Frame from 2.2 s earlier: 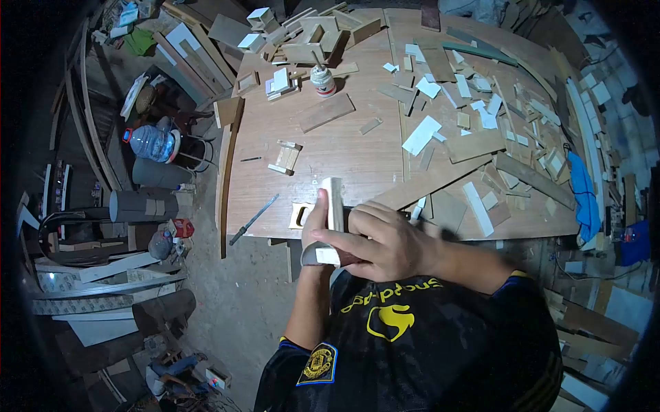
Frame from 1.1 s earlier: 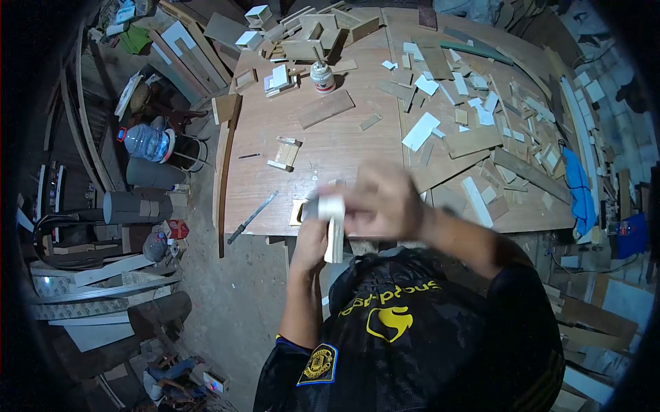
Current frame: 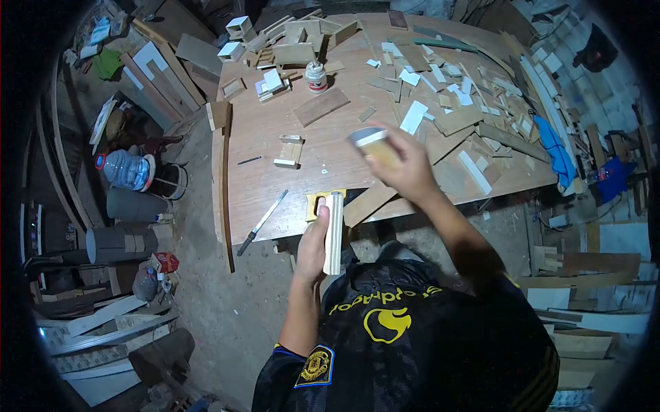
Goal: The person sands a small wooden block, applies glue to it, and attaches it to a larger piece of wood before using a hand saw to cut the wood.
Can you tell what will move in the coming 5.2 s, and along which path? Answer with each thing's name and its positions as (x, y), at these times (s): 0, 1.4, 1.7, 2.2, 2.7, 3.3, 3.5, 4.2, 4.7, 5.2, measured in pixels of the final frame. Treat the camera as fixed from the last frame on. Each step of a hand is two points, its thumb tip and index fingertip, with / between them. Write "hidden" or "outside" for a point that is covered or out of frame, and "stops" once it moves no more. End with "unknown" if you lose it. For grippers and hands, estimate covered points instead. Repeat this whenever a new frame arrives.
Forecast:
small pale wooden block: (334, 234) (311, 234) (321, 227) (378, 232) (469, 262) (481, 280) (472, 283) (449, 284) (416, 272) (358, 215)
sanding block wrapped in sandpaper: (375, 148) (364, 215) (375, 232) (406, 308) (471, 320) (498, 302) (488, 303) (486, 305) (492, 290) (404, 254)
left hand: (316, 202)/(343, 221) (295, 218)/(315, 222) (305, 218)/(320, 214) (347, 235)/(373, 218) (442, 264)/(466, 259) (453, 297)/(485, 272) (440, 301)/(467, 278) (415, 305)/(440, 280) (395, 283)/(408, 269) (325, 223)/(356, 209)
right hand: (371, 161)/(373, 125) (352, 221)/(361, 178) (365, 239)/(374, 202) (404, 320)/(387, 258) (464, 329)/(469, 298) (481, 326)/(486, 316) (468, 331)/(476, 320) (467, 329)/(473, 323) (475, 303)/(474, 291) (377, 276)/(381, 265)

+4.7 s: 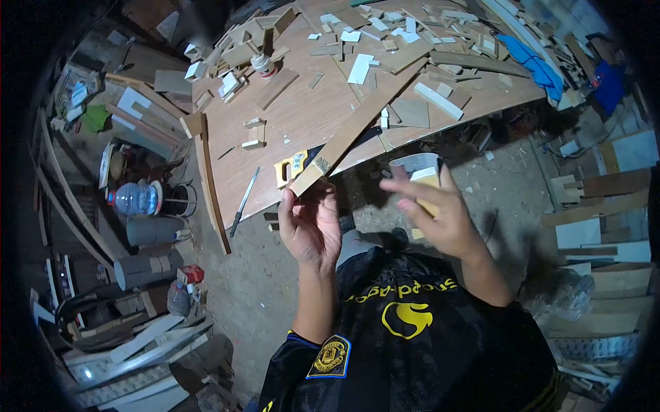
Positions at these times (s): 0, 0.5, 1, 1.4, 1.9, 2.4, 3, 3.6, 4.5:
small pale wooden block: (308, 177) (241, 140) (226, 125) (239, 115) (238, 107) (267, 133) (289, 166) (287, 159) (231, 171)
sanding block wrapped in sandpaper: (419, 183) (289, 162) (269, 155) (275, 153) (272, 150) (288, 115) (305, 130) (285, 132) (291, 135)
left hand: (283, 191)/(299, 177) (220, 155)/(237, 136) (211, 138)/(225, 125) (224, 128)/(242, 115) (223, 120)/(237, 109) (250, 138)/(252, 127) (279, 164)/(293, 154) (278, 157)/(283, 159) (224, 165)/(235, 164)
right hand: (405, 205)/(385, 185) (273, 191)/(267, 176) (252, 179)/(248, 165) (256, 175)/(253, 163) (253, 171)/(248, 161) (273, 130)/(314, 83) (306, 141)/(326, 103) (284, 141)/(298, 102) (313, 132)/(326, 123)

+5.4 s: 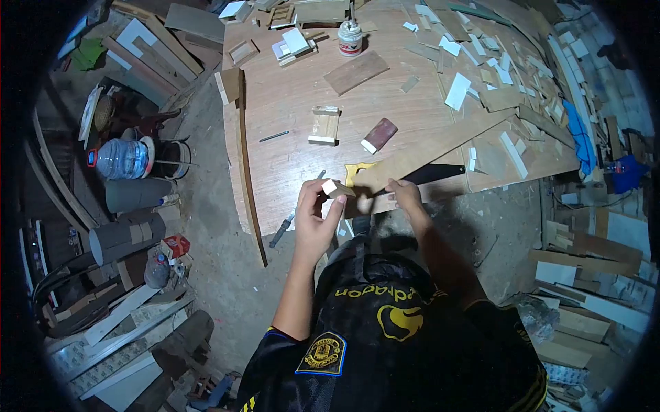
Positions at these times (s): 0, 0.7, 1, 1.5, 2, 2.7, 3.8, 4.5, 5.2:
small pale wooden block: (337, 190) (318, 205) (317, 220) (309, 237) (367, 290) (363, 348) (202, 373) (141, 305) (107, 201)
hand saw with yellow handle: (407, 175) (399, 172) (400, 174) (400, 212) (460, 293) (462, 327) (184, 390) (131, 289) (107, 185)
long flat plywood plank: (433, 146) (424, 125) stops
long wooden stick with end block: (242, 165) (242, 165) (242, 165) (242, 165) (242, 165) (242, 165) (242, 165) (238, 149) (244, 133)
left hand: (341, 198)/(333, 184) (311, 209)/(303, 207) (306, 222)/(300, 226) (301, 240)/(298, 243) (355, 294)/(356, 294) (360, 360)/(364, 348) (194, 361)/(195, 351) (145, 291)/(145, 300) (118, 191)/(114, 200)
right hand: (390, 179)/(388, 186) (362, 199)/(362, 176) (361, 187)/(353, 163) (378, 231)/(368, 190) (449, 296)/(467, 265) (454, 319)/(466, 300) (201, 376)/(188, 376) (241, 214)/(249, 199) (242, 190)/(250, 189)

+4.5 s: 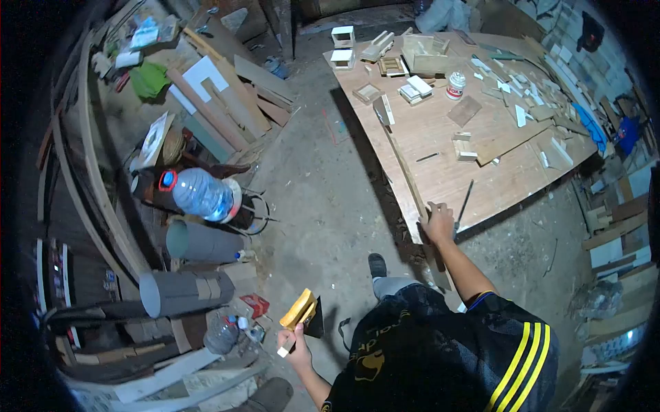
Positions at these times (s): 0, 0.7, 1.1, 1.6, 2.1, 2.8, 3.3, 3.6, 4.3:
small pale wooden block: (287, 346) (229, 207) (239, 163) (251, 150) (249, 154) (245, 156) (241, 167) (238, 171) (247, 154)
hand saw with yellow handle: (304, 311) (262, 191) (270, 155) (283, 141) (279, 146) (274, 148) (270, 158) (267, 162) (276, 151)
long wooden stick with end block: (403, 165) (398, 156) (398, 153) (391, 141) (384, 132) (372, 118) (365, 108) (362, 103) (376, 128)
left hand: (297, 324)/(294, 338) (251, 198)/(241, 207) (260, 160)/(249, 166) (273, 147)/(261, 153) (269, 151)/(257, 156) (265, 152)/(253, 159) (260, 163)/(250, 171) (258, 167)/(248, 175) (268, 154)/(262, 154)
right hand: (421, 219)/(429, 203) (413, 200)/(420, 199) (412, 195)/(418, 194) (406, 179)/(410, 178) (400, 167)/(405, 165) (390, 151)/(394, 149) (381, 138)/(384, 136) (378, 134)/(382, 132) (451, 182)/(456, 183)

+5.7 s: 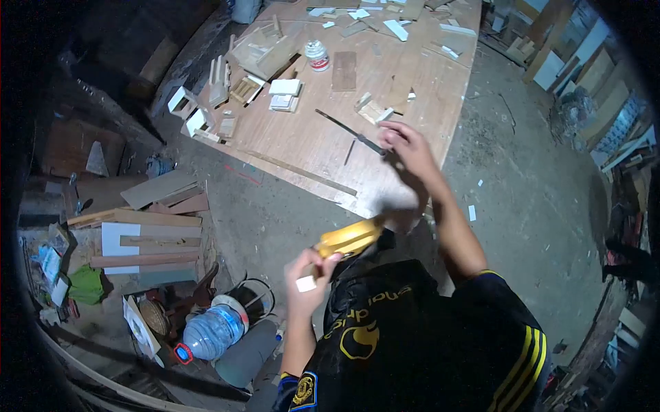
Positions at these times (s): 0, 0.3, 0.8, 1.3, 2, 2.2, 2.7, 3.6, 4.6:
small pale wooden block: (307, 279) (459, 235) (526, 227) (446, 183) hidden hidden hidden hidden hidden
hand saw with yellow handle: (353, 239) (489, 236) (528, 280) (536, 263) (495, 221) (487, 206) (469, 189) (476, 201) (460, 188)
left hand: (338, 256)/(318, 270) (465, 236)/(455, 230) (531, 246)/(522, 230) (442, 182)/(437, 175) (442, 155)/(440, 151) (445, 156)/(442, 149) (442, 157)/(445, 151) (451, 154)/(451, 149) (445, 160)/(450, 151)
right hand: (387, 138)/(381, 125) (502, 244)/(503, 218) (542, 286)/(551, 277) (531, 278)/(542, 270) (486, 249)/(494, 243) (478, 235)/(490, 226) (462, 217)/(475, 203) (469, 228)/(476, 221) (449, 214)/(460, 204)

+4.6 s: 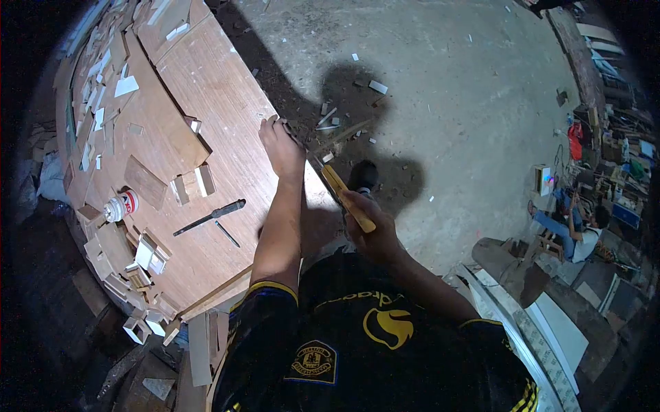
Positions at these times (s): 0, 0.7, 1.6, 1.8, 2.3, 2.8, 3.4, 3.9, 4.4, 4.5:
hand saw with yellow handle: (329, 173) (321, 175) (319, 178) (322, 174) (322, 183) (327, 190) (354, 241) (355, 198) (335, 189) (336, 190)
right hand: (350, 217)/(348, 193) (336, 221)/(334, 195) (328, 219)/(328, 202) (333, 216)/(332, 199) (334, 228)/(333, 212) (338, 236)/(337, 222) (367, 291)/(369, 279) (374, 250)/(376, 235) (354, 234)/(353, 220) (356, 236)/(354, 222)

